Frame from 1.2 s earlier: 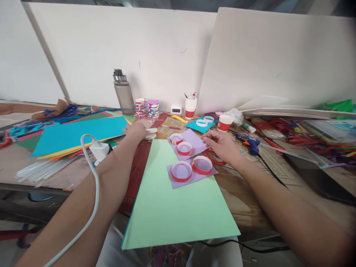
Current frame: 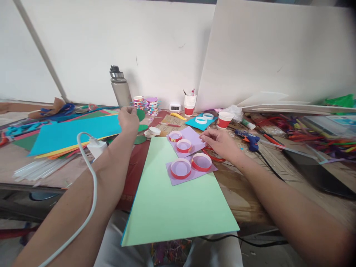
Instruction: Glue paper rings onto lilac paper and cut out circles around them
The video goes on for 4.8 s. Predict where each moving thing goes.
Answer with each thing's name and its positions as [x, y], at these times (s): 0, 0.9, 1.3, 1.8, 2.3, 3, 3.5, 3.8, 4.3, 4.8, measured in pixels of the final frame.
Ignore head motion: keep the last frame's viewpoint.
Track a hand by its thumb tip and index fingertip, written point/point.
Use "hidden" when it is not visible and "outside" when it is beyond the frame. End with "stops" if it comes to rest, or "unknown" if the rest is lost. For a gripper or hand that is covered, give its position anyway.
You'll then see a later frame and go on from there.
lilac paper sheet with two red rings: [187, 142] [188, 143] [187, 141] [210, 111] [197, 103] [191, 103] [197, 106] [201, 106] stops
green paper circle: [162, 125] [201, 130] [199, 141] [221, 114] [208, 115] [196, 121] [198, 126] stops
right hand: [202, 137]/[201, 141] [204, 131]/[208, 137] [201, 138]/[205, 140] [223, 114]/[223, 118] [213, 116]/[214, 121] [211, 115]/[212, 119] [202, 123]/[205, 128] [203, 122]/[206, 127] [206, 120]/[206, 125] [203, 123]/[205, 128]

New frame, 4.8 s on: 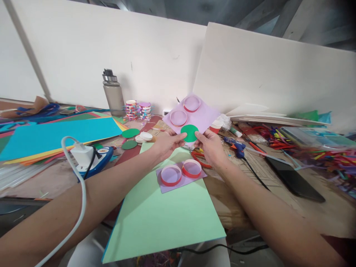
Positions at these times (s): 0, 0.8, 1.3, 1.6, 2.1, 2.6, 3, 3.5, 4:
lilac paper sheet with two red rings: [192, 116] [188, 114] [190, 117] [185, 118] [188, 117] [188, 115] [189, 115] [190, 115] [176, 115]
left hand: [190, 135]/[186, 135] [188, 133]/[184, 136] [189, 134]/[184, 138] [185, 132]/[184, 136] [187, 134]/[184, 137] [187, 137]/[183, 137] [187, 137]/[185, 137] [186, 137]/[185, 137] [177, 126]/[175, 131]
right hand: [194, 131]/[196, 135] [193, 133]/[198, 138] [193, 133]/[198, 139] [193, 134]/[197, 137] [192, 135]/[197, 141] [190, 136]/[195, 141] [190, 137]/[195, 142] [190, 136]/[195, 143] [192, 138]/[196, 139]

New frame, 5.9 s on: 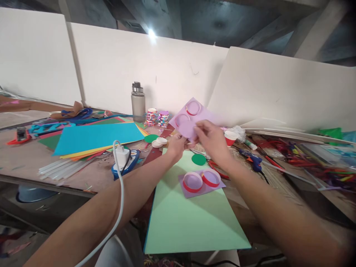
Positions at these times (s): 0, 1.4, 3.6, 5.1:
lilac paper sheet with two red rings: [192, 119] [207, 126] [178, 110] [187, 108]
red and yellow scissors: [216, 166] [216, 166] [215, 141] [207, 143]
right hand: [191, 129]/[189, 130] [208, 139]/[213, 144] [210, 151]/[207, 140] [198, 141]/[203, 150]

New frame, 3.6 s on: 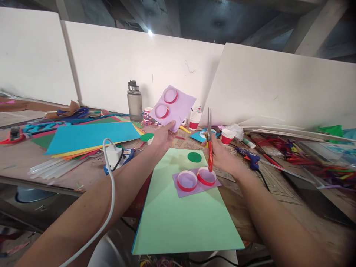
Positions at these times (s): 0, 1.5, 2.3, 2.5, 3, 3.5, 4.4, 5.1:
lilac paper sheet with two red rings: [172, 108] [181, 106] [182, 108] [183, 108] [186, 111] [189, 111] [190, 117] [188, 125]
red and yellow scissors: [210, 139] [199, 141] [201, 142] [201, 143] [202, 143] [203, 144] [203, 146] [201, 150]
left hand: [176, 121]/[172, 118] [187, 120]/[184, 120] [187, 122]/[183, 119] [187, 123]/[183, 119] [186, 124]/[183, 120] [186, 126]/[185, 121] [185, 132]/[185, 127] [180, 137]/[182, 132]
right hand: [206, 149]/[203, 139] [192, 140]/[198, 149] [192, 143]/[199, 150] [193, 142]/[200, 150] [194, 144]/[202, 153] [196, 145]/[206, 156] [196, 150]/[208, 159] [192, 153]/[207, 160]

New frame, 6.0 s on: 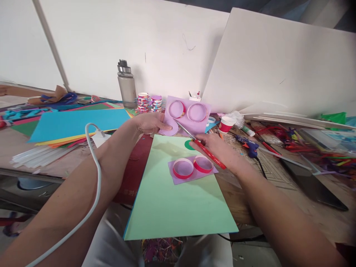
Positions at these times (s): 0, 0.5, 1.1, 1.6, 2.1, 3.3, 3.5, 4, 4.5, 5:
lilac paper sheet with two red rings: [186, 117] [186, 120] [183, 112] [187, 106] [200, 107] [210, 103] [186, 106] [181, 112] [186, 112] [191, 112]
red and yellow scissors: [197, 142] [197, 144] [198, 140] [211, 121] [205, 119] [214, 119] [203, 127] [201, 133] [204, 133] [204, 128]
left hand: [171, 132]/[178, 121] [171, 130]/[176, 119] [174, 127]/[174, 120] [185, 122]/[182, 118] [198, 126]/[197, 122] [198, 111]/[190, 112] [181, 108]/[175, 109] [176, 109]/[172, 106] [178, 109]/[178, 105] [180, 111]/[181, 106]
right hand: [189, 143]/[202, 150] [189, 144]/[203, 151] [192, 144]/[196, 146] [201, 130]/[201, 123] [201, 128]/[203, 115] [204, 120]/[206, 116] [195, 129]/[200, 132] [193, 135]/[201, 144] [192, 135]/[203, 146] [193, 131]/[202, 142]

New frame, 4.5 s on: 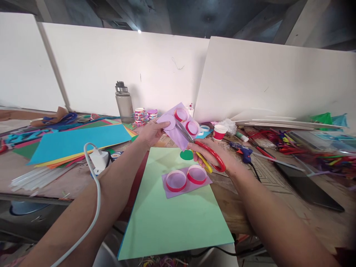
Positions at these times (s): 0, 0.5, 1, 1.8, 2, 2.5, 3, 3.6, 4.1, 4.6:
lilac paper sheet with two red rings: [179, 125] [184, 125] [181, 119] [186, 120] [186, 120] [187, 121] [187, 120] [186, 120] [187, 121] [185, 125]
left hand: [171, 123]/[172, 119] [173, 125]/[174, 120] [169, 121]/[168, 116] [175, 123]/[173, 118] [175, 123]/[174, 119] [176, 124]/[175, 119] [175, 123]/[175, 118] [175, 123]/[175, 118] [175, 124]/[175, 119] [178, 126]/[174, 122]

